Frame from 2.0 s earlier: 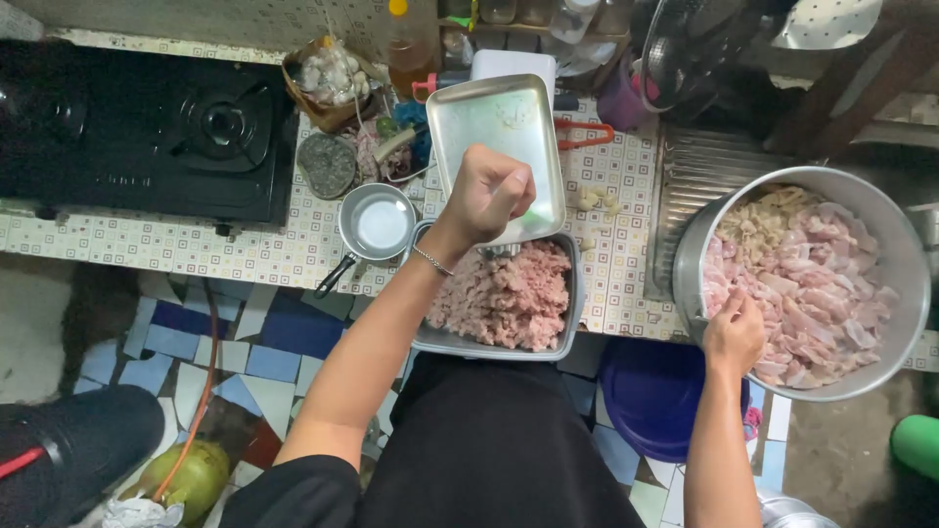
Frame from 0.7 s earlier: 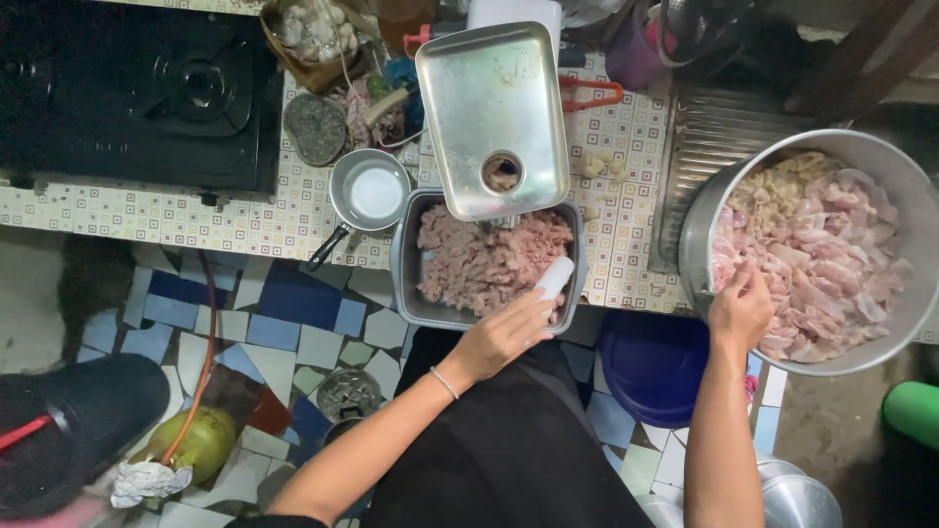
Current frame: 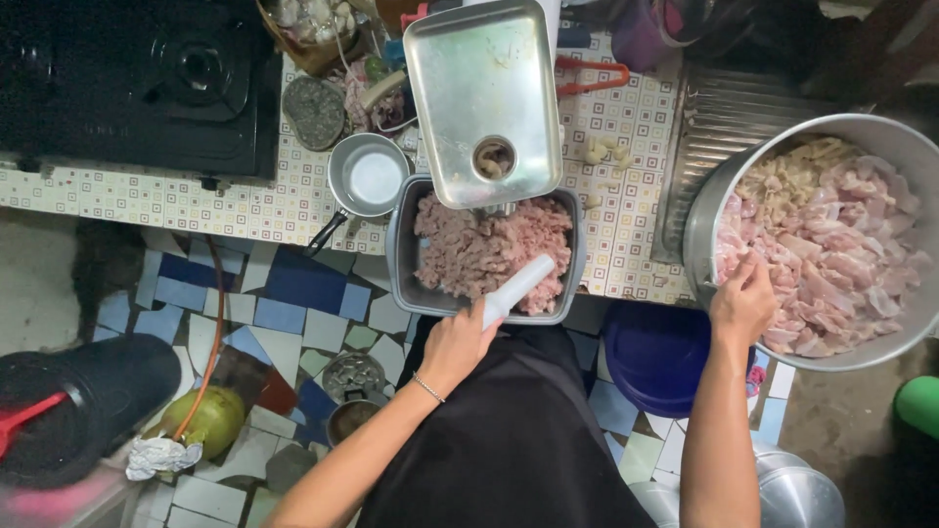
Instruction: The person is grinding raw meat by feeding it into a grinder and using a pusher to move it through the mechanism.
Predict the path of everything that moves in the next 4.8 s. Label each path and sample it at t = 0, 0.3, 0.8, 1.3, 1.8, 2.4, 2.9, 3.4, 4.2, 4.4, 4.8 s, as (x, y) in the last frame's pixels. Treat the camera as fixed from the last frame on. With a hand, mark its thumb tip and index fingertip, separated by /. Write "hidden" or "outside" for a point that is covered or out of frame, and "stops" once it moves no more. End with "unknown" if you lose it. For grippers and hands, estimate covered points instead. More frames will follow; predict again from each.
white plastic meat pusher: (511, 293) (495, 283) (489, 283) (446, 271) (420, 283) (402, 274) (427, 239) (426, 299) (475, 306) (473, 291) (437, 253)
left hand: (500, 325)/(480, 298) (489, 310)/(467, 303) (484, 311)/(461, 309) (454, 286)/(434, 299) (425, 315)/(402, 322) (390, 297)/(371, 286) (418, 266)/(399, 248) (414, 322)/(399, 301) (477, 335)/(450, 323) (467, 313)/(451, 319) (435, 265)/(427, 287)
right hand: (755, 257)/(741, 260) (761, 262)/(757, 266) (581, 249)/(585, 251) (580, 250)/(582, 257) stops

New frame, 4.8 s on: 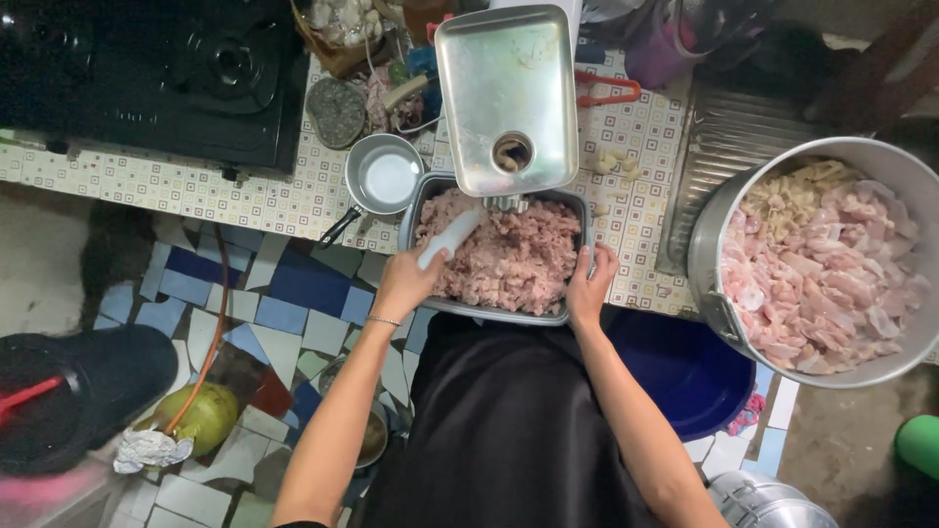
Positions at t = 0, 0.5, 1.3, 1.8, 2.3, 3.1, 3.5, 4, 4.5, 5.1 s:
white plastic meat pusher: (448, 241) (434, 246) (349, 242) (499, 144) (525, 142) (509, 163) (477, 177) (419, 150) (404, 141) (520, 139)
long strip of raw meat: hidden hidden hidden hidden hidden hidden (825, 283) (821, 144) (499, 85) hidden
left hand: (445, 252)/(436, 274) (419, 244)/(424, 263) (325, 283)/(308, 236) (507, 154)/(488, 119) (546, 152)/(512, 126) (509, 173)/(478, 133) (472, 193)/(441, 158) (415, 179)/(370, 149) (409, 181)/(372, 138) (534, 148)/(507, 126)
right hand: (586, 249)/(584, 257) (584, 251)/(586, 258) (586, 253)/(588, 259) (642, 275)/(642, 265) (817, 275)/(815, 261) (731, 286)/(746, 284) (801, 292)/(813, 284) (823, 186)/(862, 161) (621, 140)/(626, 86) (931, 271)/outside

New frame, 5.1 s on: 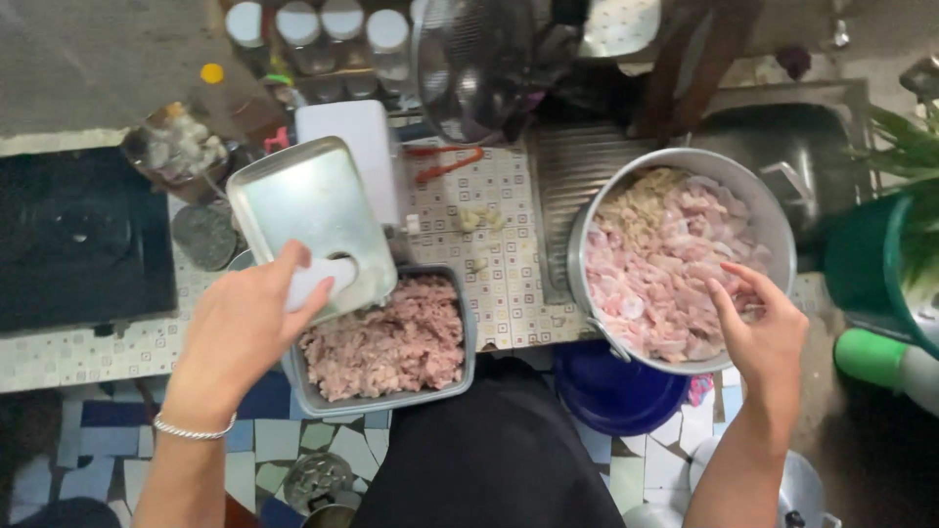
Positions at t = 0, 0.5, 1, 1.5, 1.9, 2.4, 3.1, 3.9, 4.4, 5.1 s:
white plastic meat pusher: (315, 282) (320, 270) (329, 274) (329, 272) (327, 281) (331, 271) (158, 348) (325, 259) (285, 267) (346, 264)
pale pink piece of raw meat: hidden hidden (692, 296) (710, 298) (691, 275) (652, 287) (333, 265) hidden hidden hidden
left hand: (329, 288)/(301, 272) (324, 262)/(278, 259) (339, 266)/(295, 264) (342, 265)/(301, 263) (341, 277)/(310, 270) (344, 266)/(316, 255) (181, 345)/(133, 332) (349, 267)/(302, 244) (303, 261)/(269, 238) (360, 271)/(329, 257)
right hand: (713, 283)/(723, 266) (699, 313)/(711, 290) (687, 300)/(698, 308) (717, 316)/(722, 310) (699, 300)/(702, 295) (657, 311)/(664, 299) (350, 287)/(351, 270) (629, 287)/(633, 277) (625, 293)/(621, 282) (630, 291)/(623, 288)

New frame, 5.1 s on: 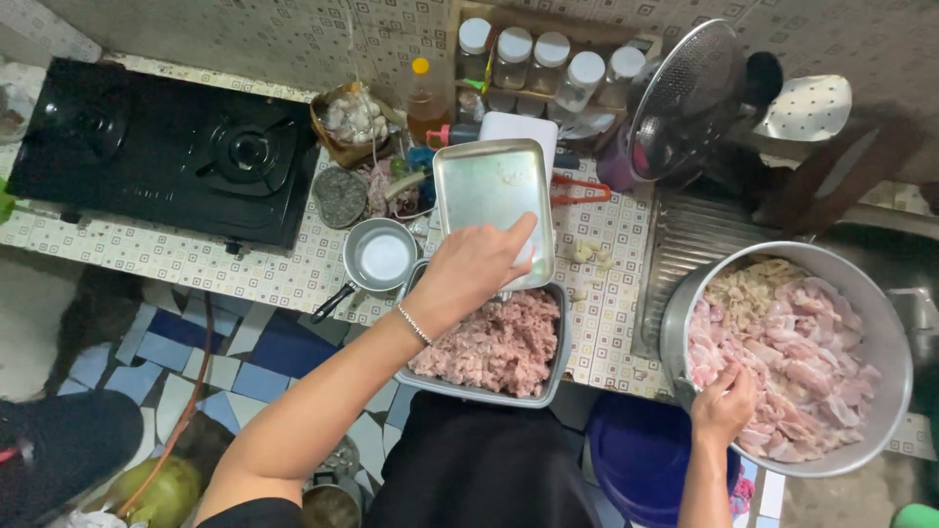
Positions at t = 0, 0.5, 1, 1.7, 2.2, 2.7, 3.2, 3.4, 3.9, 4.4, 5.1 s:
white plastic meat pusher: (524, 252) (497, 225) (498, 241) (493, 253) (496, 248) (500, 273) (520, 243) (525, 228) (507, 245) (516, 256) (514, 255)
left hand: (531, 262)/(514, 241) (509, 234)/(489, 212) (540, 219)/(503, 263) (511, 215)/(507, 266) (503, 185)/(503, 245) (531, 244)/(521, 290) (559, 224)/(531, 263) (572, 211)/(531, 250) (516, 195)/(515, 250) (537, 223)/(521, 272) (522, 197)/(518, 267)

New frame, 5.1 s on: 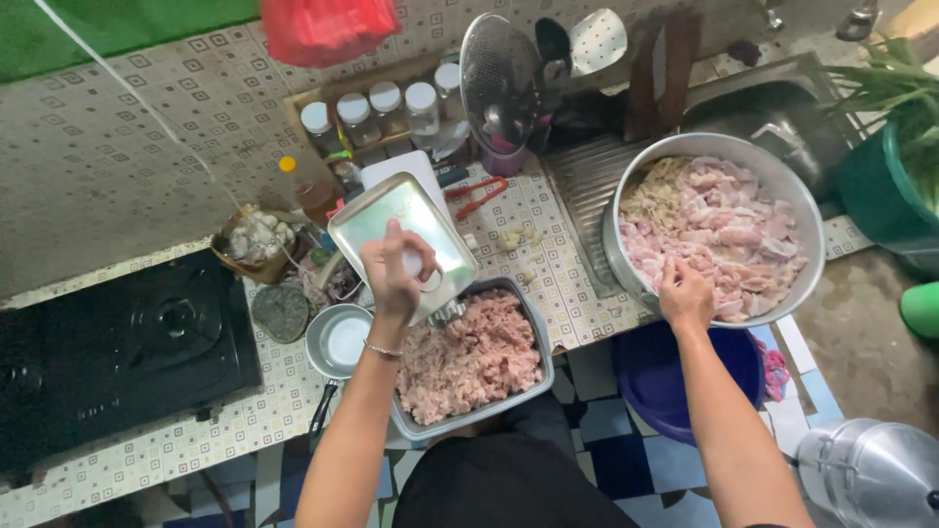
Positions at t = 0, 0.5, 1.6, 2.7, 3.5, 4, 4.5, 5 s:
white plastic meat pusher: (417, 265) (421, 270) (412, 260) (401, 261) (390, 244) (417, 265) (421, 261) (393, 248)
left hand: (394, 216)/(428, 274) (404, 222)/(428, 276) (385, 211)/(420, 257) (427, 227)/(418, 281) (422, 222)/(412, 254) (442, 250)/(429, 275) (450, 242)/(432, 269) (419, 221)/(410, 260)

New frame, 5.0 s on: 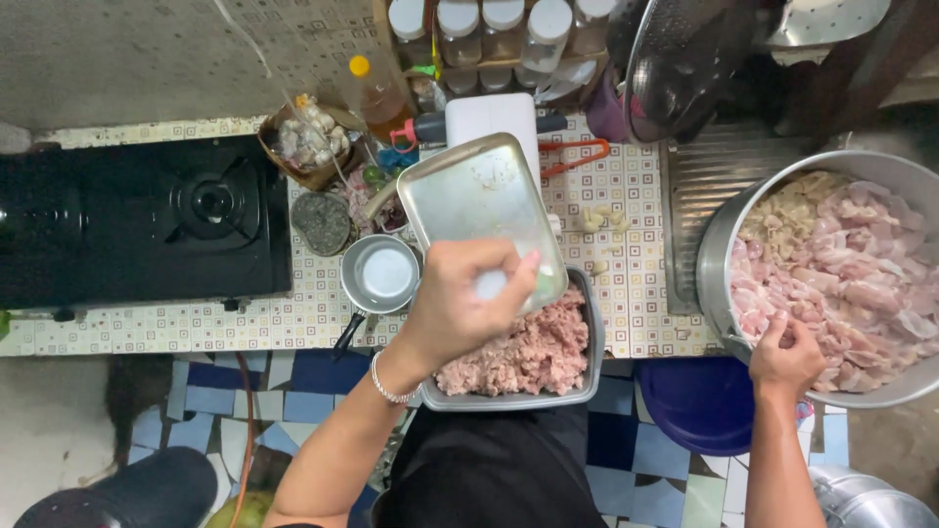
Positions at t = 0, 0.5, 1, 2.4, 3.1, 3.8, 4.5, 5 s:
white plastic meat pusher: (490, 283) (508, 282) (519, 293) (483, 299) (499, 282) (503, 272) (398, 232) (497, 276)
left hand: (535, 259)/(507, 303) (546, 269)/(524, 301) (563, 284)/(537, 315) (530, 282)/(497, 315) (533, 265)/(525, 294) (534, 251)/(523, 282) (442, 222)/(411, 269) (538, 267)/(500, 289)
right hand: (784, 313)/(775, 320) (783, 314)/(773, 317) (782, 313)/(771, 318) (782, 312)/(770, 319) (784, 314)/(772, 339) (780, 314)/(765, 327) stops

